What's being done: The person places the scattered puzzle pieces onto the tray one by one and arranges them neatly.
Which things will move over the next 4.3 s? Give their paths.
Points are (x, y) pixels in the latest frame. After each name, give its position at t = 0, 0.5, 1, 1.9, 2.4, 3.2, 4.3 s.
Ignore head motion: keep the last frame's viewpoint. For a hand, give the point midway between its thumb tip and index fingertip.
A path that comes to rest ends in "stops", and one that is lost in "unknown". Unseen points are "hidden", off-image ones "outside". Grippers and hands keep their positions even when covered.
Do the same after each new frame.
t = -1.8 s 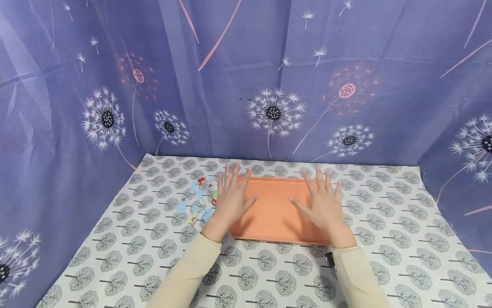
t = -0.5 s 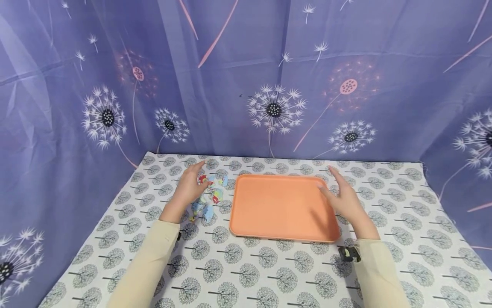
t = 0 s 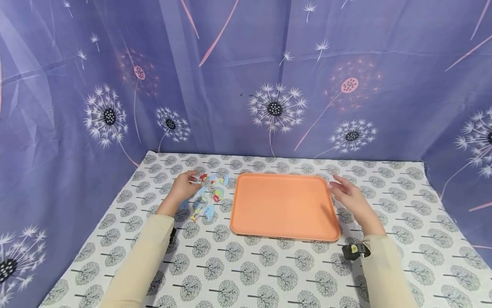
blue and pale green puzzle piece: (202, 192) (202, 192) (203, 191) (203, 190) (206, 186) (240, 180) (296, 181)
left hand: (202, 178) (202, 186) (204, 189) (206, 190) (208, 185) (241, 177) (297, 179)
right hand: (334, 179) (336, 187) (334, 194) stops

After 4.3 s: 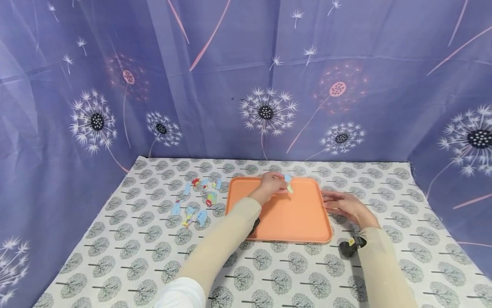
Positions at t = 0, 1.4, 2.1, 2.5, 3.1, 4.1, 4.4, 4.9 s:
blue and pale green puzzle piece: (288, 183) (310, 189) stops
left hand: (289, 181) (311, 190) (309, 188) (304, 181) (284, 172) (228, 176) (218, 183) (212, 191)

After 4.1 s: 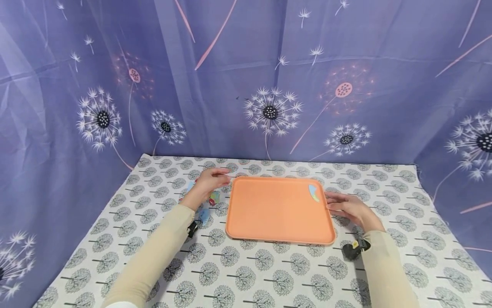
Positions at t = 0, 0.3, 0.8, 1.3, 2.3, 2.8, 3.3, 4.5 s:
green and red puzzle piece: (214, 198) (214, 198) (214, 198) (214, 198) (214, 197) (215, 197) (225, 191) (279, 182)
left hand: (232, 175) (221, 182) (215, 190) (217, 197) (217, 198) (215, 194) (225, 188) (279, 179)

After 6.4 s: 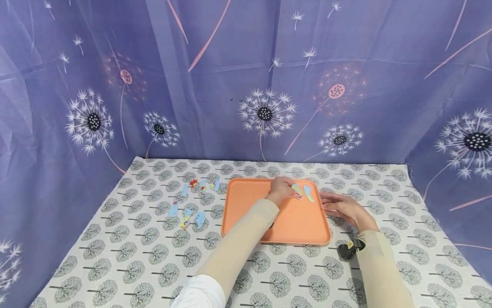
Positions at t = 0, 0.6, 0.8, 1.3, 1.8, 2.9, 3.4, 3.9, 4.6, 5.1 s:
blue and yellow puzzle piece: (215, 186) (215, 186) (215, 186) (215, 186) (215, 186) (215, 186) (215, 186) (217, 185) (218, 183) (232, 178)
left hand: (297, 189) (297, 188) (296, 188) (284, 181) (262, 174) (216, 181) (219, 185) (220, 186) (220, 181) (233, 176)

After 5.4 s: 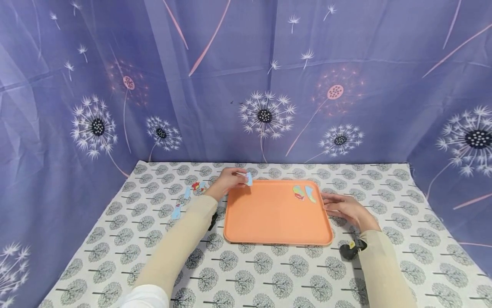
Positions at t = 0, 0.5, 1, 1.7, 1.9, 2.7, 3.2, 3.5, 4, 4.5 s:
blue and yellow puzzle piece: (248, 179) (270, 180) (284, 186) (287, 191) stops
left hand: (250, 177) (271, 177) (286, 184) (288, 190) (289, 190) (286, 187) (274, 176) (259, 170) (220, 171) (195, 176)

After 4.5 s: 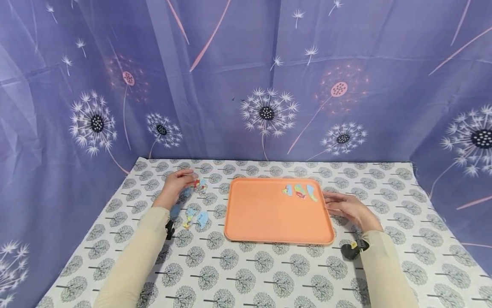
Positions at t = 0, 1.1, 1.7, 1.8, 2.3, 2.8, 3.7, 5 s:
light blue puzzle piece: (188, 191) (189, 190) (189, 188) (189, 188) (202, 182) (236, 175) (276, 184) (278, 191)
left hand: (196, 174) (191, 189) (191, 189) (190, 188) (203, 180) (238, 173) (278, 182) (280, 188)

